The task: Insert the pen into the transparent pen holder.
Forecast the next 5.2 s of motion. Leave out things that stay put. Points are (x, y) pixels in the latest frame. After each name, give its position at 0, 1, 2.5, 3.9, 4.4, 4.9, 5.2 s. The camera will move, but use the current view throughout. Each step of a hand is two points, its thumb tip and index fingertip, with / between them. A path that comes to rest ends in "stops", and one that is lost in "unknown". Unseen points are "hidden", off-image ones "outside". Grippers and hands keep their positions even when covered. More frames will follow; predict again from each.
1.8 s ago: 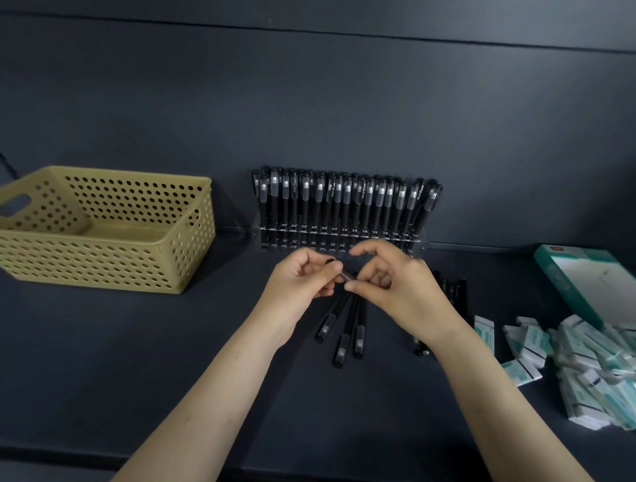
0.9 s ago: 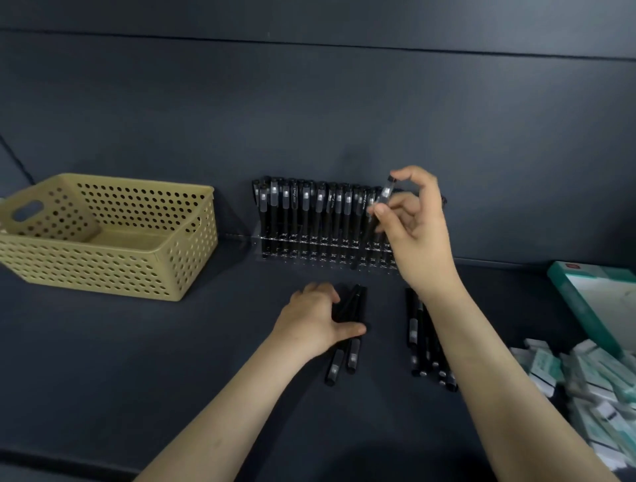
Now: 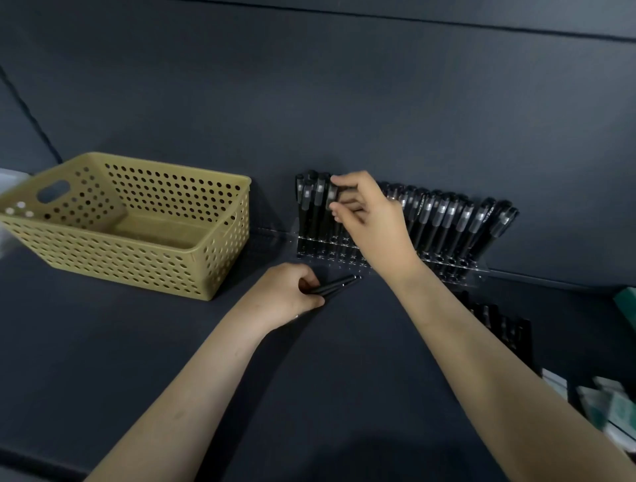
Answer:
black capped pen: (330, 287) (283, 284) (401, 206) (363, 192) (335, 210) hidden hidden
black capped pen: (330, 288) (286, 254) (299, 230) (315, 203) (304, 203) (349, 232) (341, 249)
black capped pen: (330, 290) (277, 291) (295, 262) (303, 210) (292, 211) (308, 252) (285, 258)
left hand: (325, 300)/(321, 292) (302, 265)/(304, 259) (303, 227)/(312, 228) (327, 215)/(321, 222) (319, 218)/(313, 229) (334, 248)/(341, 264) (314, 241)/(309, 245)
right hand: (333, 207)/(334, 184) (333, 192)/(337, 155) (407, 232)/(414, 225) (352, 216)/(386, 144) (341, 226)/(337, 172) (366, 213)/(364, 209) (370, 254)/(367, 250)

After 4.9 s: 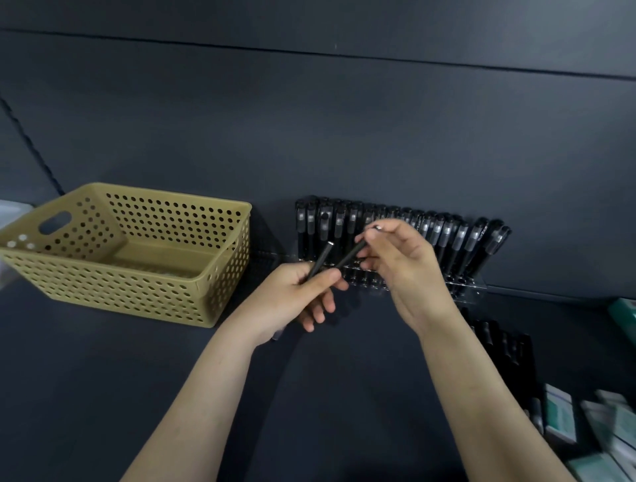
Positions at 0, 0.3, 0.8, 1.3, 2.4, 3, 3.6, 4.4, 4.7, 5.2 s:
black capped pen: (350, 255) (342, 271) (380, 221) (363, 219) (370, 237) hidden hidden hidden hidden hidden
black capped pen: (311, 276) (287, 283) (289, 280) (292, 267) (390, 220) (369, 240) hidden hidden hidden hidden
black capped pen: hidden hidden hidden hidden hidden hidden hidden (448, 340) (415, 329) (411, 325)
black capped pen: hidden hidden hidden hidden hidden hidden hidden (453, 343) (418, 332) (414, 328)
black capped pen: hidden hidden hidden hidden hidden hidden hidden (443, 334) (407, 325) (405, 323)
black capped pen: hidden hidden hidden hidden hidden hidden hidden (439, 331) (403, 321) (399, 322)
left hand: (336, 271)/(343, 287) (315, 264)/(311, 269) (290, 254)/(297, 254) (284, 243)/(280, 221) (327, 285)/(334, 269) (327, 283)/(333, 270) (500, 368)/(454, 330) (456, 362)/(423, 322) (416, 344)/(384, 330) (407, 344)/(389, 339)
right hand: (366, 236)/(363, 233) (371, 275)/(368, 272) (369, 241)/(401, 175) (354, 235)/(377, 184) (403, 206)/(414, 179) (372, 243)/(373, 198) (503, 355)/(492, 340) (500, 338)/(483, 331) (498, 337)/(482, 332) (483, 332)/(473, 324)

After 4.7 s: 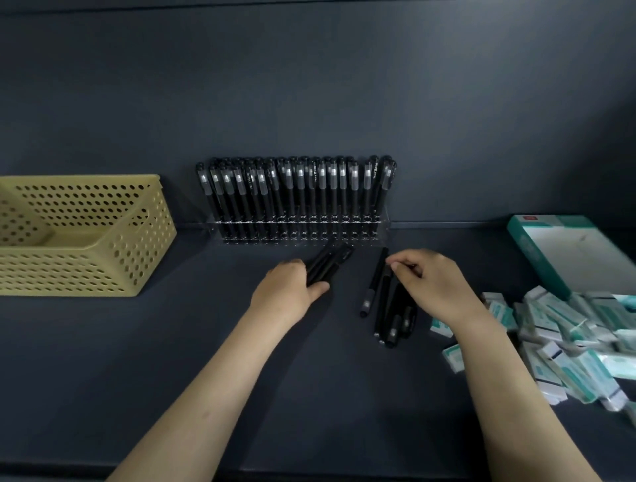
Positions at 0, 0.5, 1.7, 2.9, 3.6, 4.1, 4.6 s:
black capped pen: (328, 268) (321, 265) (291, 174) (307, 178) (287, 185) (280, 193) hidden
black capped pen: (331, 270) (324, 267) (254, 232) (251, 206) (249, 208) (251, 209) (280, 209)
black capped pen: (320, 266) (315, 264) (237, 221) (240, 208) (238, 209) (241, 207) (234, 203)
black capped pen: (316, 263) (310, 263) (228, 246) (227, 235) (224, 234) (224, 234) (216, 233)
left hand: (327, 281)/(302, 275) (317, 281)/(304, 280) (245, 230)/(264, 235) (249, 221)/(265, 220) (244, 220)/(254, 222) (243, 219)/(257, 224) (241, 219)/(249, 225)
right hand: (394, 261)/(383, 260) (381, 259)/(373, 254) (302, 162)/(308, 144) (339, 163)/(347, 148) (302, 180)/(301, 159) (284, 199)/(282, 162) (299, 193)/(307, 189)

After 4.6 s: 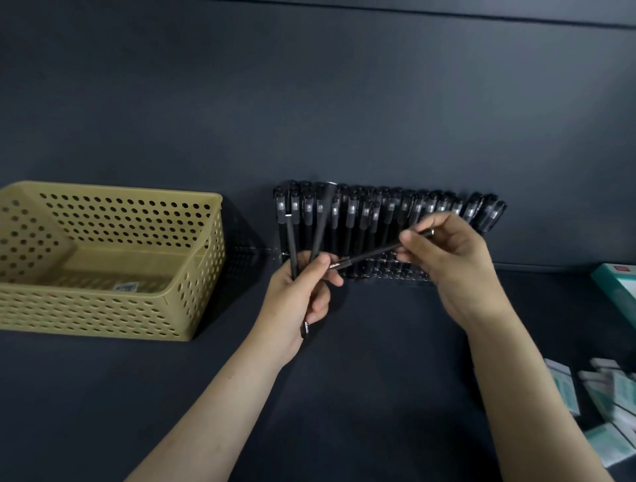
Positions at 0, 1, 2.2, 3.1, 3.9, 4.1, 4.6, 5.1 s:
black capped pen: (378, 251) (416, 243) (388, 228) hidden hidden hidden hidden hidden
black capped pen: (318, 238) (320, 231) (334, 240) (348, 257) (441, 217) (443, 215) (411, 229) hidden
black capped pen: (295, 272) (298, 271) (302, 268) (291, 274) (319, 283) (330, 271) (335, 258) (354, 269)
left hand: (327, 257)/(333, 265) (322, 251)/(343, 256) (330, 255)/(333, 262) (319, 251)/(319, 261) (319, 272)/(328, 278) (330, 260)/(346, 264) (327, 272)/(343, 257) (341, 271)/(343, 253)
right hand: (405, 236)/(415, 231) (419, 236)/(424, 182) (390, 236)/(401, 190) (390, 270)/(393, 254) (444, 218)/(490, 170) (448, 219)/(482, 179) (413, 232)/(419, 194) (386, 252)/(383, 243)

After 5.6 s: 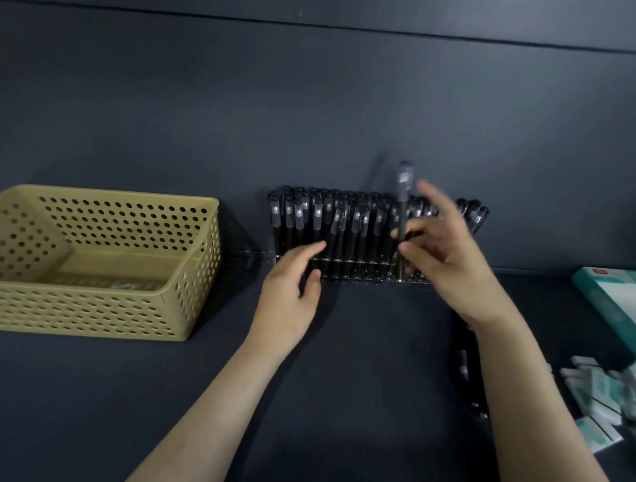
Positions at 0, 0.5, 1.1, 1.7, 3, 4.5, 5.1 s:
black capped pen: (402, 219) (435, 210) (419, 235) hidden hidden hidden hidden
black capped pen: hidden hidden hidden hidden (429, 367) (424, 237) hidden
black capped pen: hidden hidden hidden hidden (352, 326) (369, 292) (381, 283)
left hand: (319, 270)/(327, 240) (324, 289)/(331, 256) (324, 291)/(330, 260) (495, 347)/(449, 306) (357, 335)/(349, 322) (358, 301)/(346, 292) (355, 286)/(347, 273)
right hand: (402, 247)/(414, 185) (418, 239)/(463, 175) (418, 254)/(421, 209) (482, 323)/(474, 309) (426, 379)/(415, 363) (432, 233)/(440, 203) (387, 289)/(383, 277)

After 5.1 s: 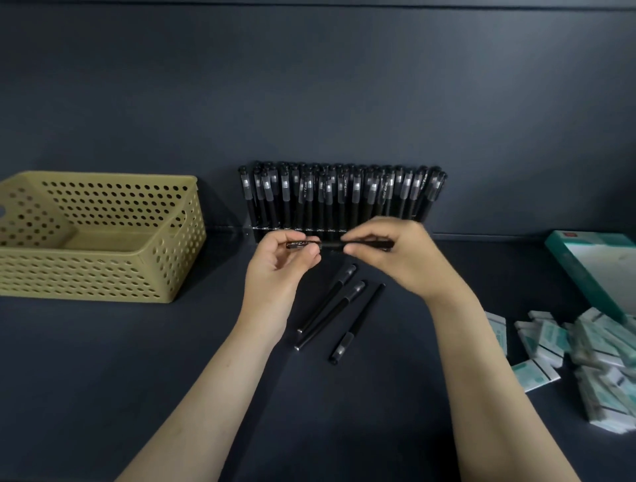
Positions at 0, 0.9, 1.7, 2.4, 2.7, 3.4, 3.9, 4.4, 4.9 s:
black capped pen: (338, 244) (431, 190) (396, 199) hidden hidden hidden hidden hidden hidden
black capped pen: (327, 298) (334, 291) (333, 278) (370, 230) (438, 196) (412, 198) hidden hidden hidden
black capped pen: (331, 315) (331, 315) (331, 315) (331, 315) (339, 303) (326, 267) (340, 254) (368, 229) (449, 194)
black capped pen: (358, 323) (358, 323) (358, 323) (358, 323) (358, 323) (358, 323) (358, 323) (358, 323) (359, 310)
left hand: (314, 247)/(307, 236) (346, 300)/(339, 286) (335, 281)/(338, 273) (342, 275)/(340, 272) (351, 308)/(345, 299) (318, 264)/(330, 263) (337, 268)/(338, 252) (342, 267)/(345, 259) (367, 315)/(355, 309)
right hand: (344, 249)/(340, 238) (419, 203)/(471, 154) (401, 206)/(405, 166) (403, 202)/(405, 186) (470, 184)/(481, 172) (421, 198)/(425, 170) (378, 211)/(374, 202) (393, 206)/(397, 191) (478, 181)/(490, 167)

